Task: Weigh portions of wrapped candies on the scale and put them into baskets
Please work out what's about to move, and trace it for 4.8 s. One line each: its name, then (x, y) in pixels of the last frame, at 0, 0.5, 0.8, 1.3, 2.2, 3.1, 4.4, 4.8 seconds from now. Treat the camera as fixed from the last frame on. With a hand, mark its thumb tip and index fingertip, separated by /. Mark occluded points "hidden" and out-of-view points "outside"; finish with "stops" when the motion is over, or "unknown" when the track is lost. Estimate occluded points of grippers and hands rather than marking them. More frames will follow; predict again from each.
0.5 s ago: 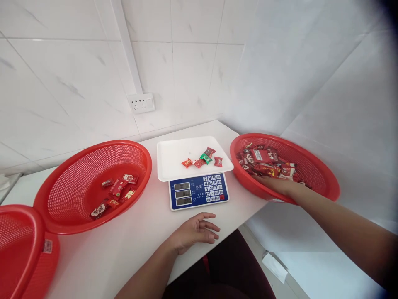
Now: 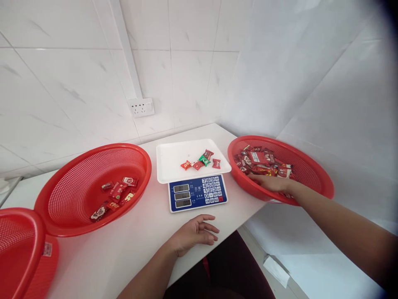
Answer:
red candy packet with gold label: hidden hidden hidden (250, 160) (204, 165) stops
dark red candy packet with white label: hidden hidden hidden hidden (228, 191) (216, 222) (208, 219) (186, 168)
left hand: (215, 239)/(215, 219) (215, 235)/(215, 219) (215, 234)/(216, 218) (214, 234)/(215, 218) (214, 232)/(215, 219) (220, 229)/(218, 218) (212, 224)/(211, 233) (205, 217)/(204, 227)
right hand: (252, 185)/(240, 183) (250, 178)/(247, 174) (248, 176)/(243, 174) (253, 160)/(251, 159) (224, 193)/(219, 183) (221, 222)/(208, 216) (215, 214)/(217, 225) (209, 168)/(204, 179)

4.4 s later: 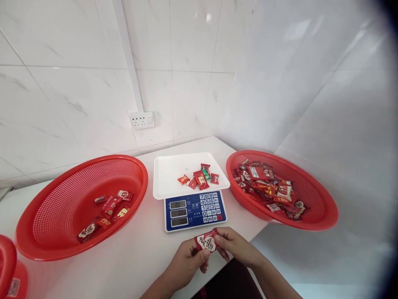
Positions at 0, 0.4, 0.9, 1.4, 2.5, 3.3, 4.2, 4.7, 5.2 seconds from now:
dark red candy packet with white label: (206, 242) (185, 183) stops
red plastic basket: (84, 206) (84, 206) (84, 206) (84, 206) (84, 206) (84, 206) (84, 206) (84, 206) (62, 228)
left hand: (211, 249)/(209, 259) (202, 241)/(201, 251) (206, 242)/(208, 254) (211, 248)/(211, 255) (214, 259)/(212, 258) (214, 271)/(213, 279) (49, 226)/(11, 226) unknown
right hand: (213, 237)/(215, 250) (207, 186)/(202, 196) (208, 236)/(216, 248) (206, 242)/(210, 253) (216, 179)/(211, 173) (211, 233)/(205, 228) (207, 247)/(200, 250) (208, 248)/(201, 251) (205, 249)/(200, 252)

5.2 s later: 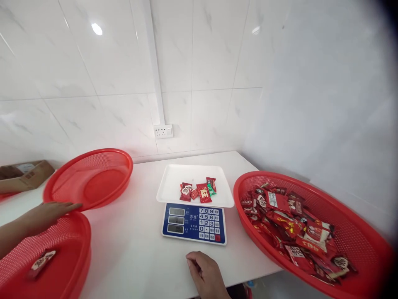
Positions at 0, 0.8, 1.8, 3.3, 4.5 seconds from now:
red plastic basket: (94, 202) (28, 239) stops
red plastic basket with sticker: hidden hidden (114, 200) (105, 201) (105, 201)

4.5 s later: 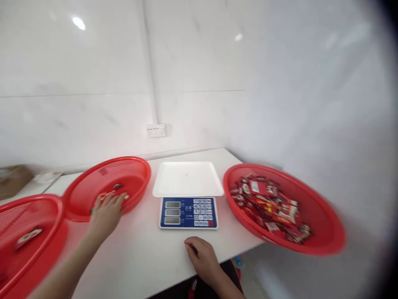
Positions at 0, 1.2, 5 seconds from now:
left hand: (124, 203)/(126, 194) (203, 267)/(210, 266) (201, 269)/(210, 265)
right hand: (188, 244)/(183, 245) (243, 207)/(247, 207) (250, 215)/(253, 194)

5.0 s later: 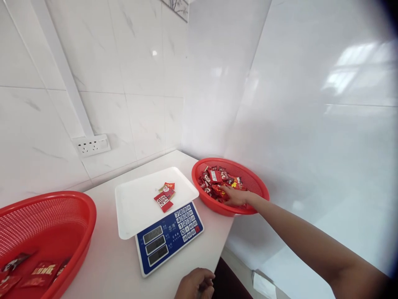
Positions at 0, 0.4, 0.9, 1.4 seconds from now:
red and yellow candy packet: (219, 193) (219, 183) (180, 193) (180, 193)
right hand: (223, 204)/(217, 186) (218, 188)/(214, 178) (192, 193)/(188, 179) (204, 240)/(205, 248)

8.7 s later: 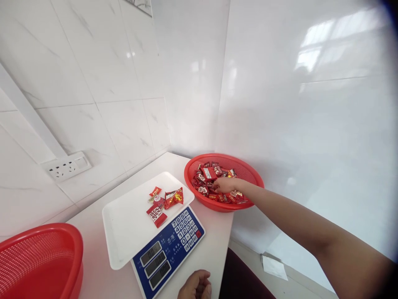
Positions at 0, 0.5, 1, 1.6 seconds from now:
maroon and white wrapped candy: hidden hidden (197, 176) (147, 213)
right hand: (213, 190)/(214, 189) (211, 190)/(212, 187) (200, 177)/(196, 179) (195, 237)/(193, 241)

